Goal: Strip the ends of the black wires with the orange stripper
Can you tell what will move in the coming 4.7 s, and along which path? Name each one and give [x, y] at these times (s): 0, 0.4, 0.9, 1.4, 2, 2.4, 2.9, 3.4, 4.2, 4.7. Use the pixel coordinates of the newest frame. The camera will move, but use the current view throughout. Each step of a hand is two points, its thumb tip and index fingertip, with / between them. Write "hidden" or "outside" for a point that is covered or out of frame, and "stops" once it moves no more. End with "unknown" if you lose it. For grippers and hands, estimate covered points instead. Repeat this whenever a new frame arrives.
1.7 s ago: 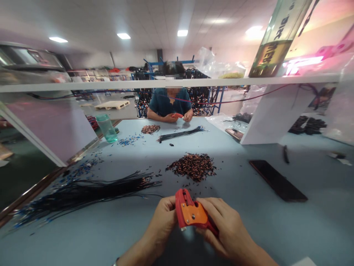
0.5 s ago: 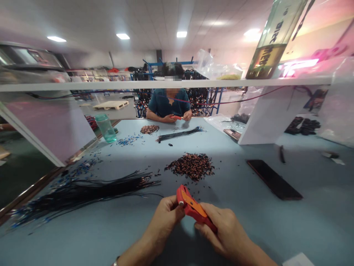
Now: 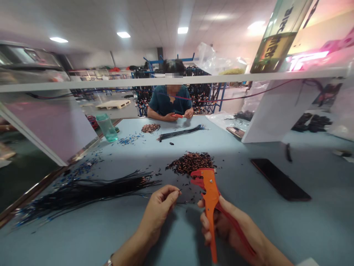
orange and red wire stripper: [211, 199] [208, 202] [206, 205] [205, 207] [205, 207] [206, 206] [205, 205] [214, 195] [202, 213] [198, 216]
left hand: [181, 191]/[181, 195] [181, 191]/[180, 197] [182, 192]/[181, 200] [182, 192]/[180, 200] [182, 194]/[181, 202] [182, 194]/[182, 202] [182, 193]/[182, 200] [177, 190]/[176, 197] [188, 198]/[190, 204] [196, 209]/[196, 211]
right hand: [217, 196]/[200, 207] [212, 201]/[197, 213] [212, 207]/[196, 219] [210, 209]/[196, 220] [208, 210]/[199, 224] [209, 211]/[203, 226] [210, 207]/[201, 221] [217, 198]/[205, 214] [203, 225]/[198, 203] [201, 223]/[198, 201]

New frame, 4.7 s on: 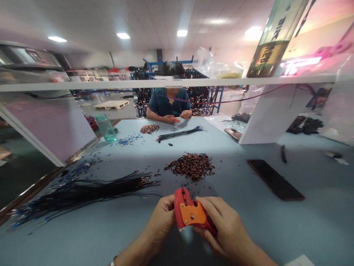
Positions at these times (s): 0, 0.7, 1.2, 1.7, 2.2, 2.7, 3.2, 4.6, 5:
orange and red wire stripper: [196, 215] [194, 214] [195, 213] [195, 211] [204, 207] [205, 202] [204, 206] [205, 208] [205, 208]
left hand: [195, 208]/[194, 211] [199, 209]/[200, 212] [200, 213]/[200, 214] [196, 207]/[188, 219] [178, 190]/[178, 196] [179, 190]/[178, 195] [179, 191]/[180, 196] [180, 194]/[182, 200] [181, 194]/[183, 200]
right hand: [199, 223]/[196, 201] [199, 222]/[195, 202] [199, 221]/[196, 206] [198, 222]/[196, 214] [208, 216]/[198, 222] [211, 215]/[195, 215] [211, 220]/[195, 217] [206, 217]/[200, 226] [205, 221]/[204, 228]

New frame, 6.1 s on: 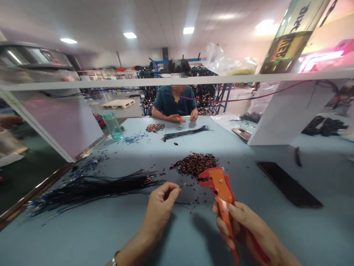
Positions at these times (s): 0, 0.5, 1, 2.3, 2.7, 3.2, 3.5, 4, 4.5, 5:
orange and red wire stripper: [225, 194] [214, 210] [199, 217] [200, 212] [205, 204] [217, 199] [237, 192] [226, 194] [211, 204] [210, 211]
short black wire: [180, 188] [187, 195] hidden hidden [192, 201] [181, 190] [179, 188] [181, 187] [182, 188] [186, 193]
left hand: [180, 189]/[180, 195] [188, 195]/[187, 202] [198, 208]/[194, 211] [203, 212]/[203, 216] [195, 201]/[195, 207] [183, 191]/[183, 193] [180, 189]/[180, 193] [178, 189]/[180, 192] [178, 190]/[182, 194] [184, 195]/[188, 199]
right hand: [225, 205]/[214, 214] [212, 225]/[208, 217] [207, 224]/[201, 205] [207, 222]/[204, 217] [204, 217]/[206, 217] [228, 223]/[208, 212] [244, 217]/[222, 197] [221, 212]/[214, 198] [217, 228]/[204, 217] [216, 240]/[201, 222]

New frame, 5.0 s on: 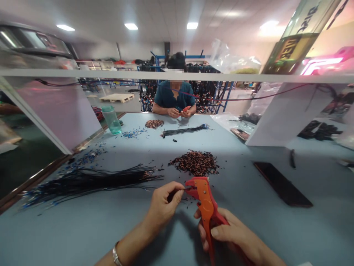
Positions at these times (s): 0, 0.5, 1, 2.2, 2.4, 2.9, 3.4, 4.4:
orange and red wire stripper: [207, 206] [208, 209] [209, 208] [212, 206] [212, 205] [219, 198] [197, 216] [199, 212]
left hand: [182, 190]/[186, 195] [182, 190]/[186, 194] [183, 192]/[186, 197] [183, 192]/[186, 197] [182, 191]/[185, 196] [183, 190]/[183, 196] [195, 204]/[190, 208] [202, 209]/[198, 213]
right hand: [212, 234]/[198, 217] [212, 234]/[198, 220] [209, 229]/[201, 223] [212, 221]/[209, 228] [214, 219]/[209, 225] [217, 215]/[207, 211] [205, 225]/[197, 206] [205, 222]/[198, 204]

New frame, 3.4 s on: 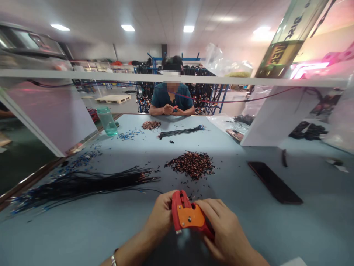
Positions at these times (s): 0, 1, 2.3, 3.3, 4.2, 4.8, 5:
orange and red wire stripper: [194, 216] [196, 213] [215, 201] [205, 209] [206, 210] [208, 210] [208, 210]
left hand: [191, 205]/[187, 209] [198, 210]/[194, 214] [180, 189]/[181, 194] [179, 191]/[179, 197] [181, 193]/[182, 199] stops
right hand: [201, 226]/[194, 207] [201, 223]/[194, 205] [216, 220]/[203, 212] [212, 233]/[196, 221] [209, 234]/[195, 225] [209, 228]/[203, 233] [209, 227]/[208, 236]

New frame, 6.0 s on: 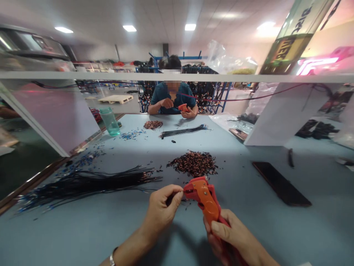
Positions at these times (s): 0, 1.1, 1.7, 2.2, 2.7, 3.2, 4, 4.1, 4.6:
orange and red wire stripper: [210, 207] [215, 200] [219, 196] [221, 202] [207, 207] [209, 202] [206, 210] [201, 207] [211, 200]
short black wire: [183, 191] [181, 190] [187, 197] [202, 221] [196, 213] [194, 210] [195, 217] [190, 214] [200, 206]
left hand: [182, 192]/[185, 197] [181, 191]/[181, 198] [185, 197]/[184, 204] [200, 216]/[204, 223] [196, 211]/[195, 214] [191, 201]/[189, 203] [166, 177]/[164, 178] [166, 175]/[164, 176] [159, 170]/[163, 160]
right hand: [211, 223]/[212, 234] [217, 214]/[205, 214] [216, 214]/[207, 208] [216, 224]/[205, 205] [209, 240]/[193, 228] [207, 223]/[198, 214] [200, 227]/[196, 223] [198, 227]/[194, 222] [209, 218]/[200, 211]

